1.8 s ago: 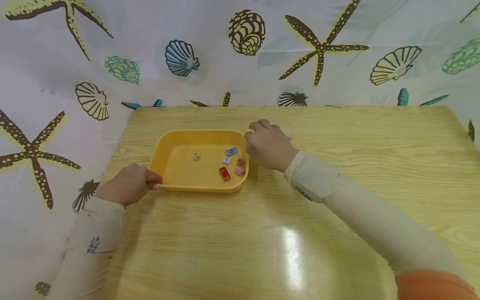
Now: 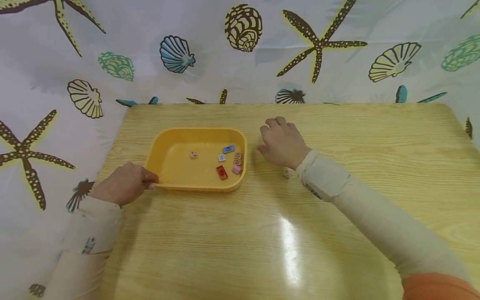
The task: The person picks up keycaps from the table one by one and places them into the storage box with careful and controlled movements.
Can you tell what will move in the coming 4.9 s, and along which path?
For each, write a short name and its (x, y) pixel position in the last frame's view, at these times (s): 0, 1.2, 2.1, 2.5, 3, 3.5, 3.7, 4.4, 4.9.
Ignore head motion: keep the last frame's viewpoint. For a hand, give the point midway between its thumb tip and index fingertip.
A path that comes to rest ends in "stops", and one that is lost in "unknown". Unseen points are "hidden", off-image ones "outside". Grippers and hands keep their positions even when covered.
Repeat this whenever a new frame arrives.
pale pink square keycap: hidden (283, 137) (288, 141) hidden hidden hidden (237, 155) stops
right hand: (263, 142) (287, 135) (291, 139) (269, 138) (232, 142) (231, 143) (242, 139) (267, 144) (282, 163)

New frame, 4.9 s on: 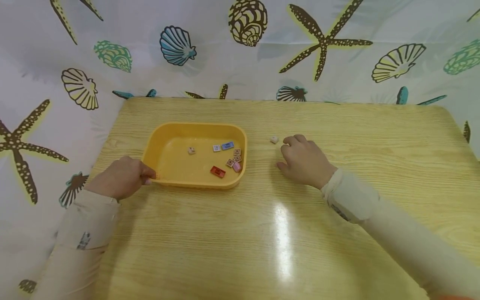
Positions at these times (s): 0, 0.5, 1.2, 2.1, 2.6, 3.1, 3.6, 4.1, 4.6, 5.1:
pale pink square keycap: (287, 172) (287, 172) (287, 171) hidden hidden (217, 154) stops
right hand: (283, 161) (285, 171) (286, 171) (251, 151) (228, 148) (229, 145) (251, 139) (271, 137) (282, 140) (274, 140)

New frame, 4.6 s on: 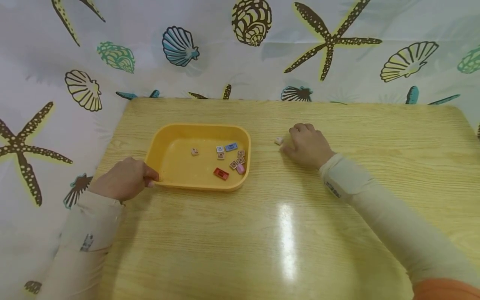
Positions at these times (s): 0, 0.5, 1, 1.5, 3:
right hand: (287, 141) (278, 142) (280, 143) (279, 147) (225, 144)

